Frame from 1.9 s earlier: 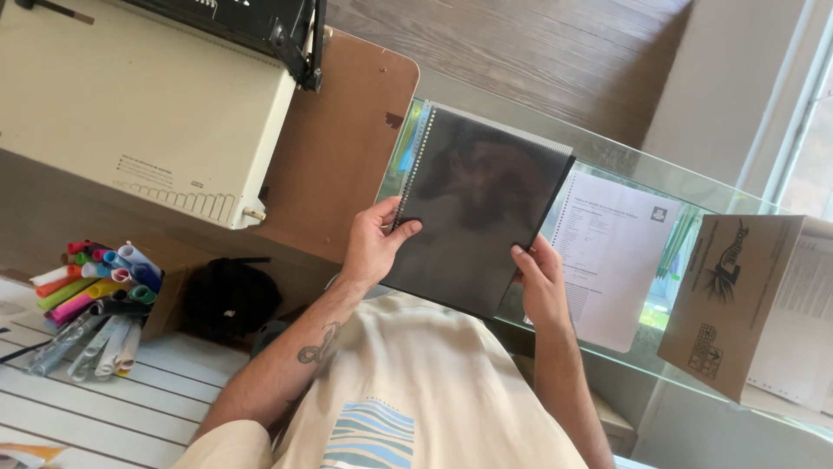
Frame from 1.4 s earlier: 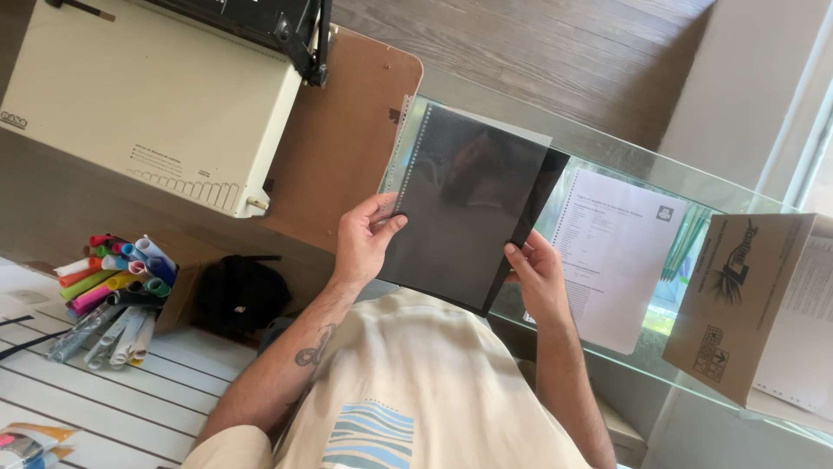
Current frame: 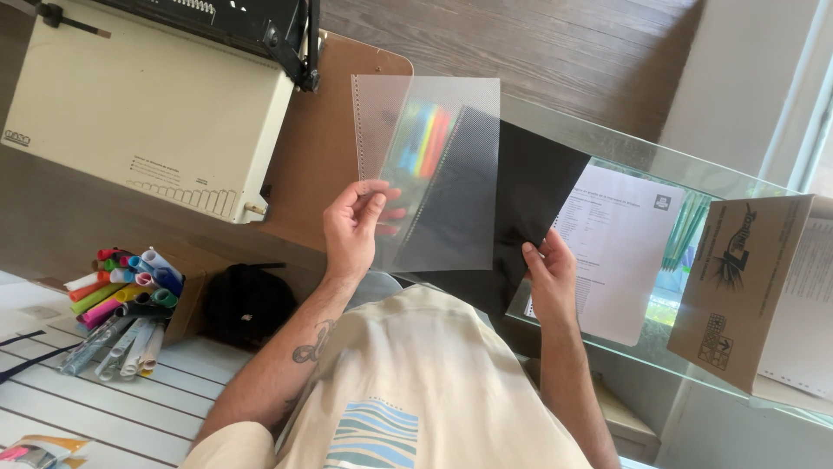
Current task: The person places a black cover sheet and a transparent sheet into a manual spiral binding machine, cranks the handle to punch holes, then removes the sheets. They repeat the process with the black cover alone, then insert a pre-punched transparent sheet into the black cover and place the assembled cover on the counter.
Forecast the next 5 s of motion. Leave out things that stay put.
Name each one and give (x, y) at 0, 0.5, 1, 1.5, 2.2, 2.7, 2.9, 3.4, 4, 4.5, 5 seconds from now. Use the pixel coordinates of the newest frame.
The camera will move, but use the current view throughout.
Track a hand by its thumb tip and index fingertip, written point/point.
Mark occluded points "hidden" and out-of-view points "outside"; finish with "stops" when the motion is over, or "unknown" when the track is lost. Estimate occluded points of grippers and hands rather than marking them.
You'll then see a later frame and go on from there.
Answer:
transparent punched cover sheet: (427, 175) (432, 172) (408, 180) (361, 157) (280, 116) (302, 136) (303, 138) (331, 140) (511, 221) (503, 221) (491, 217)
black punched cover sheet: (492, 211) (487, 212) (488, 213) (487, 213) (610, 203) (492, 211) (488, 210) (483, 210) (481, 206) (472, 203) (461, 204)
left hand: (380, 194)/(387, 186) (384, 209)/(387, 183) (373, 206)/(371, 177) (328, 180)/(320, 157) (269, 173)/(252, 154) (276, 180)/(260, 162) (280, 181)/(265, 163) (304, 178)/(295, 159) (431, 203)/(436, 187) (426, 209)/(431, 165) (435, 176)/(435, 165)
right hand: (525, 243)/(529, 220) (522, 242)/(534, 211) (521, 245)/(533, 213) (531, 244)/(563, 204) (638, 235)/(597, 257) (530, 224)/(537, 242) (528, 221)/(542, 237) (467, 245)/(481, 213) (546, 256)/(551, 233) (528, 249)/(546, 225) (457, 263)/(468, 225)

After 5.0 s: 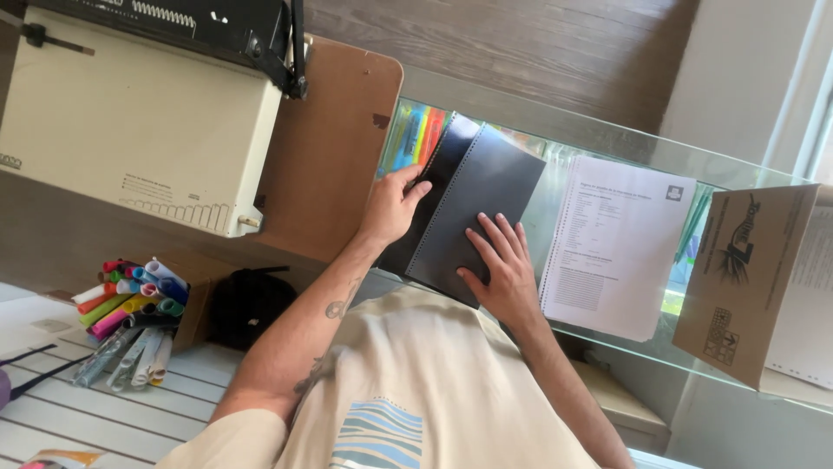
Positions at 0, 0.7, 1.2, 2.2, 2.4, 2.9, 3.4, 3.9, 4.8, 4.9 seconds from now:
transparent punched cover sheet: (489, 221) (470, 221) (468, 221) (414, 190) (350, 161) (311, 144) (326, 152) (438, 242) (396, 232) (421, 226)
black punched cover sheet: (459, 208) (464, 216) (471, 219) (503, 223) (530, 229) (682, 226) (623, 227) (522, 222) (376, 215) (399, 217)
left hand: (431, 182)/(431, 170) (437, 203)/(434, 186) (428, 195)/(432, 176) (376, 182)/(372, 173) (317, 175)/(313, 161) (275, 170)/(271, 163) (295, 176)/(288, 166) (391, 226)/(390, 229) (348, 218)/(350, 213) (370, 213)/(374, 208)
right hand: (458, 269)/(467, 231) (433, 286)/(434, 236) (505, 235)/(520, 204) (545, 241)/(543, 226) (569, 252)/(570, 236) (686, 279)/(717, 256) (646, 263)/(657, 250) (544, 254)/(550, 245) (605, 166)/(580, 155) (543, 224)/(508, 202)

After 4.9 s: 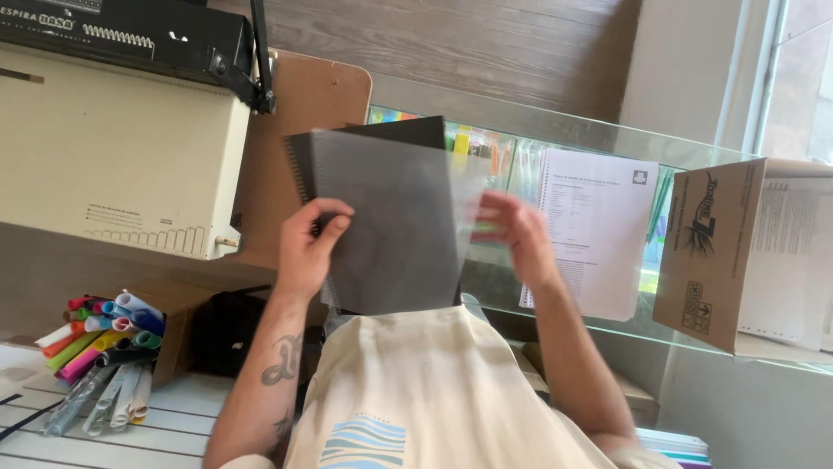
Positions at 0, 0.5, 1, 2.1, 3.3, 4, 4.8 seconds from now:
transparent punched cover sheet: (401, 224) (462, 224) (412, 205) stops
black punched cover sheet: (377, 218) (462, 224) (411, 206) stops
stack of printed white pages: (590, 233) (590, 233) (590, 233) (578, 231) (566, 247) (533, 247) (550, 268)
left hand: (348, 215)/(351, 210) (412, 193)/(367, 134) (388, 195)/(357, 144) (530, 238)/(512, 196) (541, 260)/(523, 219) (518, 258)/(501, 206) (500, 259)/(521, 227)
right hand: (519, 211)/(484, 194) (489, 249)/(500, 227) (583, 233)/(619, 214) (606, 245)/(637, 242) (564, 255)/(608, 245) (529, 252)/(575, 236) (567, 325)/(561, 328)

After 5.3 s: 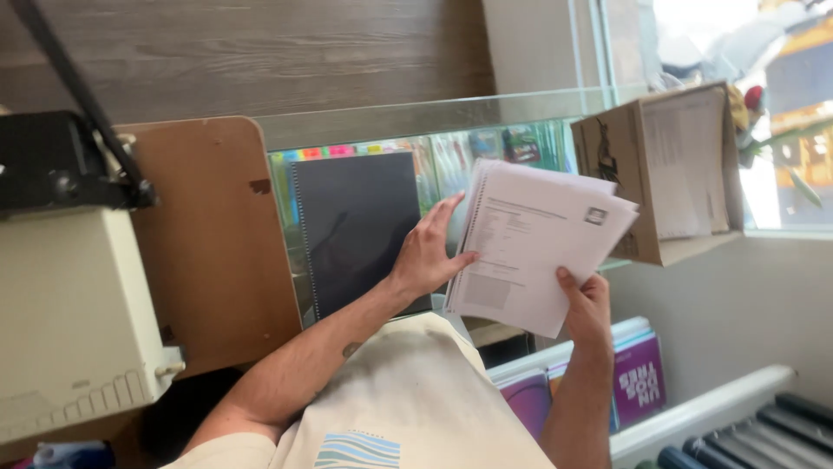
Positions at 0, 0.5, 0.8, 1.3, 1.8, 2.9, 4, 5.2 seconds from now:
transparent punched cover sheet: (361, 237) (361, 237) (361, 237) (361, 237) (361, 237) (361, 237) (361, 237) (382, 244)
stack of printed white pages: (534, 248) (553, 166) (550, 178) (531, 149) (539, 180) (538, 171) (530, 183) (527, 204)
left hand: (476, 260)/(464, 193) (481, 176)/(477, 159) (491, 179)/(493, 161) (496, 184)/(489, 169) (493, 190)/(490, 180) (499, 189)/(496, 173) (515, 212)/(499, 215) (405, 323)/(423, 289)
right hand: (557, 266)/(555, 271) (557, 175)/(561, 162) (544, 184)/(553, 144) (535, 189)/(547, 170) (535, 189)/(542, 176) (532, 185)/(538, 167) (545, 216)/(541, 203) (553, 216)/(549, 213)

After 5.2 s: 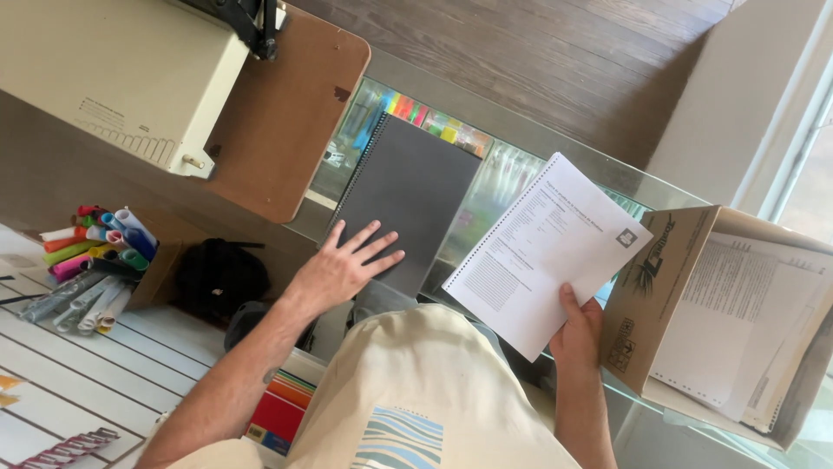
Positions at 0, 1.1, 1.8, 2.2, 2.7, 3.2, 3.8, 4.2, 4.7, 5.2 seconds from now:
transparent punched cover sheet: (404, 207) (274, 73) (319, 105) (391, 172) (410, 182) (413, 183) (405, 179) (411, 183) (417, 189) (398, 212)
black punched cover sheet: (404, 206) (404, 206) hidden hidden hidden hidden (399, 177) (403, 180) (411, 186) (397, 204)
stack of printed white pages: (547, 254) (475, 214) (433, 196) (433, 194) (425, 188) (426, 186) (415, 183) (417, 186) (420, 191) (398, 211)
left hand: (368, 272)/(401, 254) (245, 166)/(244, 139) (319, 190)/(339, 171) (387, 243)/(408, 228) (390, 225)/(407, 199) (386, 217)/(400, 191) (368, 190)/(356, 147) (371, 191)/(365, 149) (370, 221)/(366, 187) (363, 260)/(360, 271)
right hand: (563, 280)/(563, 278) (495, 226)/(499, 233) (453, 200)/(457, 209) (455, 202)/(457, 212) (449, 195)/(453, 207) (460, 201)/(469, 212) (467, 202)/(484, 183) (464, 202)/(480, 183) (456, 195)/(477, 170) (442, 204)/(450, 170)

